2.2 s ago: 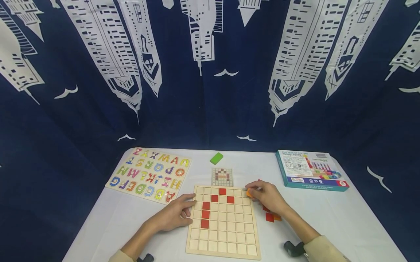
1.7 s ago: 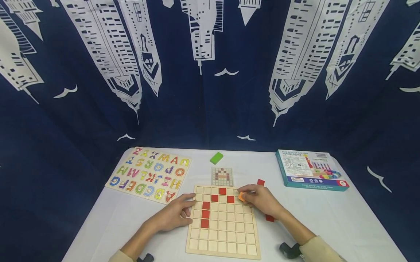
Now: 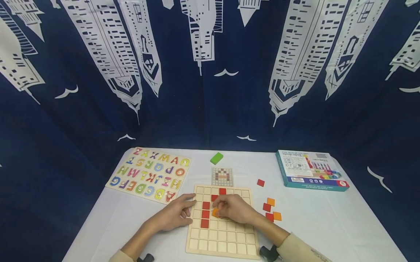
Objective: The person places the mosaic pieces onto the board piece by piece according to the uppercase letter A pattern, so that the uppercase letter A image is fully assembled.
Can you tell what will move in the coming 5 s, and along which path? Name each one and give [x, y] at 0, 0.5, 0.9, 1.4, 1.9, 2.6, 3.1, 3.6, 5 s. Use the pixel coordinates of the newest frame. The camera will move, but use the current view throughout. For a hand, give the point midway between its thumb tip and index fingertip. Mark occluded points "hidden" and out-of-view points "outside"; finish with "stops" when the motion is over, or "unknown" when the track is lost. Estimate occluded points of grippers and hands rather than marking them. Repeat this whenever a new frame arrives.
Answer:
right hand: [219, 211] [218, 213] [218, 213] [219, 212] [218, 213] [234, 208] [250, 202] [261, 203] [274, 203]

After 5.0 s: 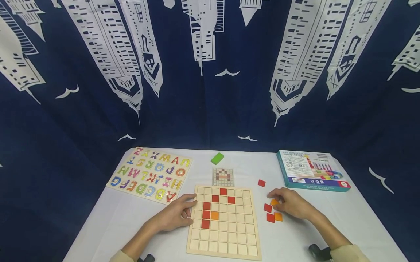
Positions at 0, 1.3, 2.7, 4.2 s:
orange square mosaic tile: [274, 202] [267, 200] [245, 211] [224, 216]
right hand: [275, 203] [269, 200] [248, 208] [228, 212]

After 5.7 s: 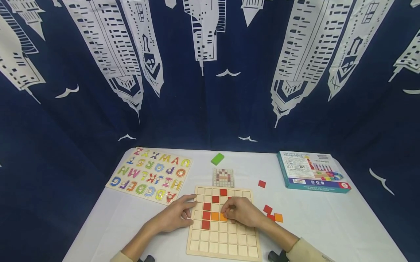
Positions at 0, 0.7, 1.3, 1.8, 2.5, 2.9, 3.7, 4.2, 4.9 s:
right hand: [228, 214] [227, 215] [232, 213] [256, 210] [278, 212] [281, 217] [281, 218] [279, 214] [277, 210]

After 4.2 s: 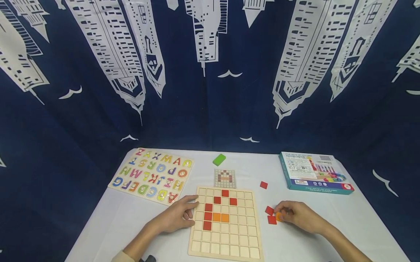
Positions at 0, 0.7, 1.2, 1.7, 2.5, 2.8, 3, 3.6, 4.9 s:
orange square mosaic tile: [279, 216] [278, 214] [268, 212] [252, 214] [237, 217] [236, 217] stops
right hand: [281, 215] [279, 211] [270, 209] [256, 210] [242, 214] [240, 214] stops

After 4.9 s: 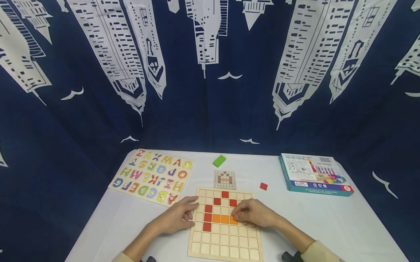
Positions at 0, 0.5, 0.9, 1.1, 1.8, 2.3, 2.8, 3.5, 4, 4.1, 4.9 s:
red square mosaic tile: [264, 186] [264, 186] [264, 186] [264, 186] [264, 187] [263, 190] [262, 192] [263, 195] [261, 196] [260, 196] [258, 197]
right hand: [238, 217] [240, 213] [252, 203] [260, 197] [268, 189] [268, 191] [268, 193] [268, 196] [266, 197] [266, 197] [262, 195]

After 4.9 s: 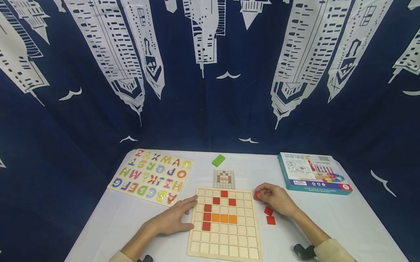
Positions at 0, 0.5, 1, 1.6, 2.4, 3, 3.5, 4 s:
red square mosaic tile: [257, 196] [250, 199] [245, 207] [243, 213] [241, 211] stops
right hand: [261, 194] [254, 197] [249, 205] [246, 211] stops

